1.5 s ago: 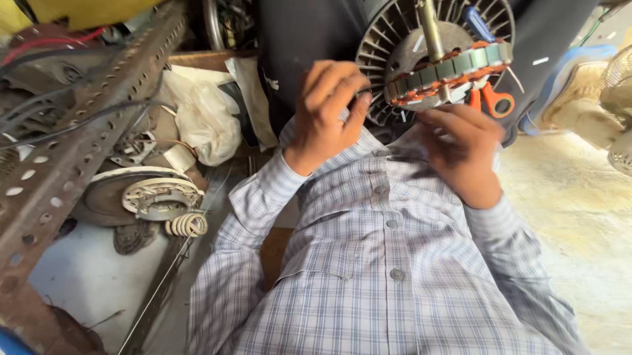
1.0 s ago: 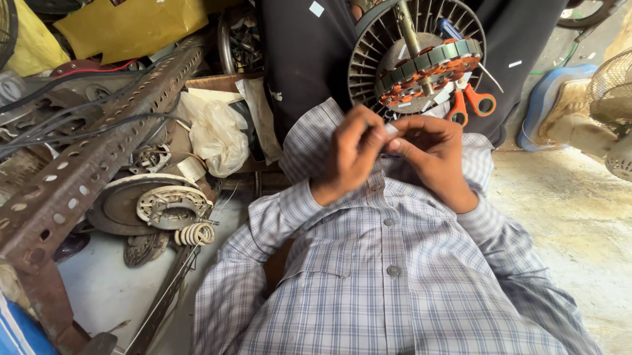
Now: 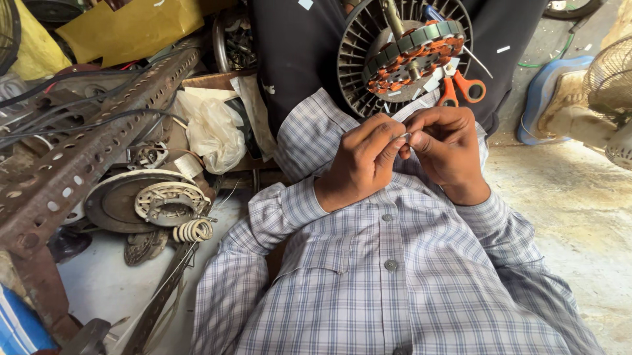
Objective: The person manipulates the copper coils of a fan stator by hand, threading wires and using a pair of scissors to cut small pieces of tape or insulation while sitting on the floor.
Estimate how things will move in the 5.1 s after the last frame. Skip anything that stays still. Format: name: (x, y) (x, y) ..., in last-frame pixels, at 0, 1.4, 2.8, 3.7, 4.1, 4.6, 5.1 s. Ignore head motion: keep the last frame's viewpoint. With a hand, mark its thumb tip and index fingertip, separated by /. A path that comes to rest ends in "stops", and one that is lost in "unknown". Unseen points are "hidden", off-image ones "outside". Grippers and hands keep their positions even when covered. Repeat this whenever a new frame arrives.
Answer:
fan stator with copper coils and shaft: (413, 58) (413, 58) (405, 70) (408, 73) (404, 71) (389, 70) (395, 77)
small white insulation piece: (406, 135) (416, 130) (418, 84) (404, 81) (402, 79) hidden hidden
left hand: (406, 136)/(406, 136) (416, 128)/(411, 127) (406, 104)/(404, 95) (407, 105)/(407, 91) (403, 102)/(404, 85) (396, 80)/(383, 32) (395, 88)/(395, 39)
right hand: (416, 137)/(412, 131) (418, 134)/(420, 127) (422, 81)/(426, 82) (412, 79)/(407, 74) (413, 75)/(405, 72) (401, 82)/(399, 72) (408, 77)/(397, 74)

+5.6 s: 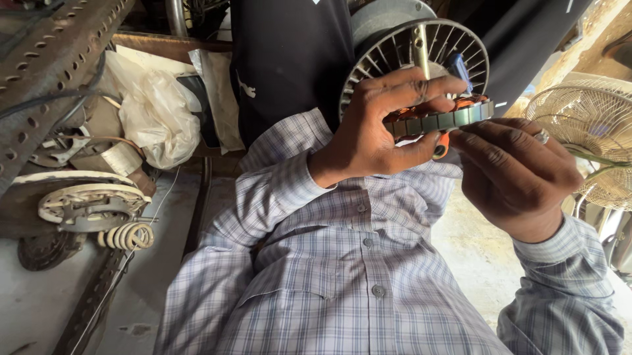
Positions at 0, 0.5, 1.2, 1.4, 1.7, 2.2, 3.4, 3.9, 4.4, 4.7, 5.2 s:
fan stator with copper coils and shaft: (436, 117) (437, 115) (425, 122) (419, 119) (409, 111) (412, 112) (468, 130) stops
orange-handled scissors: (443, 138) (443, 138) (443, 138) (443, 138) (443, 138) (443, 138) (443, 138) (443, 138) (443, 138) (443, 138) (476, 133)
small white insulation piece: hidden hidden hidden hidden hidden hidden hidden hidden hidden (443, 203) (427, 183)
left hand: (441, 135)/(451, 102) (444, 131)/(461, 90) (434, 159)/(431, 103) (429, 159)/(422, 114) (418, 143)/(423, 123) (420, 145)/(426, 122) (391, 161)/(388, 157) (390, 154)/(385, 137) (427, 208)/(418, 193) (445, 207)/(436, 198) (421, 187)/(422, 177)
right hand: (464, 133)/(459, 129) (462, 132)/(455, 128) (448, 155)/(462, 135) (447, 164)/(458, 143) (435, 155)/(447, 141) (436, 148)/(457, 132) (471, 143)/(469, 130) (462, 141)/(450, 128) (461, 170)/(465, 168) (464, 180)/(465, 173) (477, 155)/(499, 137)

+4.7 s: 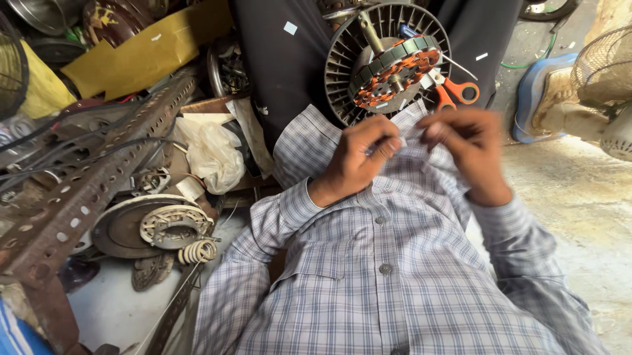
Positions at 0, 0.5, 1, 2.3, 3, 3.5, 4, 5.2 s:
orange-handled scissors: (447, 88) (451, 94) (434, 140) (454, 105) (452, 84) (463, 102) (426, 142) (420, 155)
small white insulation piece: (403, 142) (373, 123) (383, 113) (330, 113) (387, 114) (430, 115) (378, 117) hidden
left hand: (401, 143)/(398, 141) (369, 127)/(368, 120) (377, 118)/(375, 115) (330, 110)/(330, 107) (367, 139)/(359, 129) (429, 114)/(421, 109) (373, 120)/(373, 109) (370, 129)/(368, 107)
right hand: (432, 125)/(428, 119) (450, 107)/(457, 83) (429, 153)/(433, 123) (438, 105)/(446, 94) (437, 84)/(448, 74) (433, 112)/(446, 97) (411, 155)/(416, 136) (408, 160)/(412, 145)

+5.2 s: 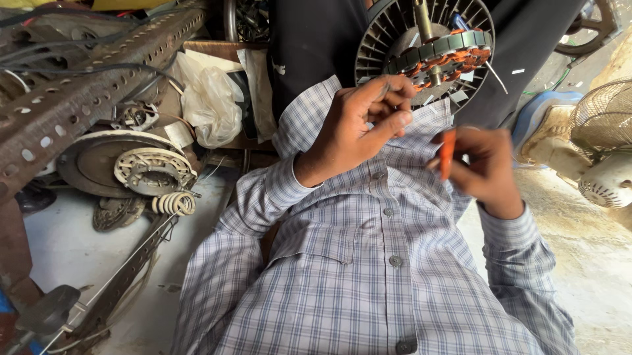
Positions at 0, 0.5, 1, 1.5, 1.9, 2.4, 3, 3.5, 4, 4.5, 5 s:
fan stator with copper coils and shaft: (436, 61) (436, 61) (436, 61) (436, 61) (436, 61) (436, 61) (436, 61) (436, 61) (430, 61) (419, 55) (415, 58)
orange-handled scissors: (445, 153) (473, 91) (465, 89) (465, 89) (465, 89) (465, 89) (465, 89) (465, 89) (465, 89) (465, 89) hidden
small white insulation piece: hidden hidden (429, 134) (434, 137) (434, 139) (437, 129) (441, 126) (440, 117) (450, 93) (441, 84) (433, 75)
left hand: (408, 113)/(412, 88) (397, 112)/(401, 107) (431, 135)/(425, 117) (438, 139)/(428, 139) (437, 145)/(429, 143) (431, 124)/(430, 113) (442, 122)/(438, 125) (435, 120)/(433, 115) (426, 81)/(426, 39) (417, 78)/(417, 54) (414, 84)/(420, 60)
right hand: (430, 156)/(438, 141) (464, 98)/(485, 91) (434, 133)/(435, 128) (442, 140)/(438, 135) (436, 141)/(435, 139) (438, 129)/(446, 125) (448, 132)/(447, 121) (438, 120)/(447, 109) (458, 88)/(467, 96) (443, 74)/(447, 75) (445, 73)/(440, 68)

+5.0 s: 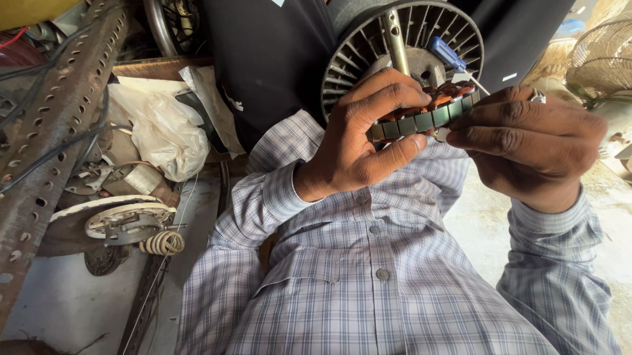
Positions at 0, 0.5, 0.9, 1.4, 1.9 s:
small white insulation piece: (442, 133) (458, 132) (469, 130) (450, 137) (445, 139)
left hand: (419, 144)/(425, 108) (424, 141)/(429, 103) (457, 134)/(441, 102) (445, 143)/(444, 102) (441, 146)/(447, 97)
right hand: (458, 129)/(453, 129) (458, 130)/(468, 134) (477, 126)/(490, 127) (464, 133)/(472, 135) (461, 135)/(463, 139)

